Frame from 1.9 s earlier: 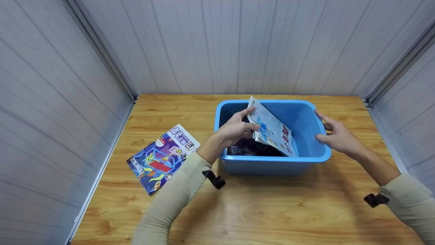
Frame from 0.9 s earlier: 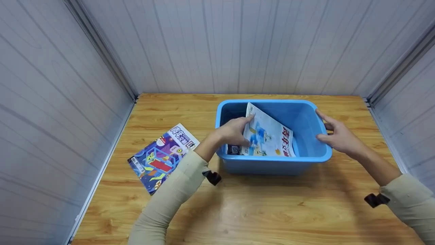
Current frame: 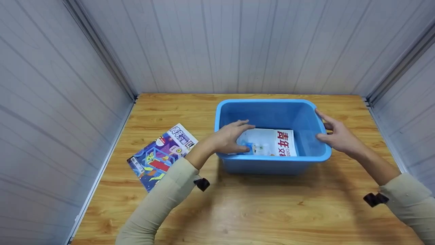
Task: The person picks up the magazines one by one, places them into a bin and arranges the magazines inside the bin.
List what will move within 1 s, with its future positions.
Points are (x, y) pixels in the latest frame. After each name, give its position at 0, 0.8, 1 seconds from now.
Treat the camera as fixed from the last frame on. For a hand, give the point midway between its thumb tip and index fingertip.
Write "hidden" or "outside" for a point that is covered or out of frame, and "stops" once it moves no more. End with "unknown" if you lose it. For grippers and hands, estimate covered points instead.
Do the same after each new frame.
left hand: (251, 136) (241, 132) (234, 130)

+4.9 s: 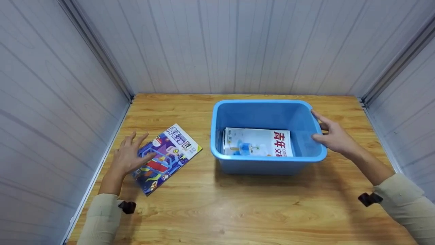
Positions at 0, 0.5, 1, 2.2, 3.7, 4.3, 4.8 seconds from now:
left hand: (149, 143) (149, 151) (149, 158) (149, 159) (141, 159) (131, 155) (138, 150)

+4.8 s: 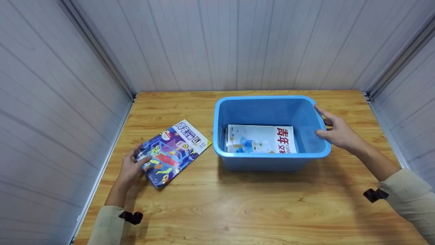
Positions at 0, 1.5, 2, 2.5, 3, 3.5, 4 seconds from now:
purple illustrated magazine: (171, 152) (170, 141) stops
left hand: (144, 149) (145, 140) stops
right hand: (312, 117) (312, 117) (312, 118) (310, 127) (303, 148) (289, 163) (277, 158)

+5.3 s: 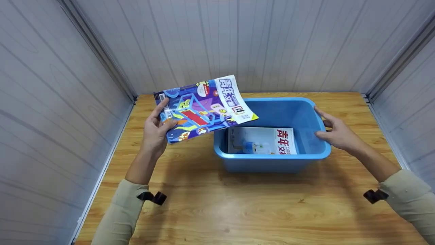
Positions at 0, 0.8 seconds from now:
right hand: (312, 119) (287, 114)

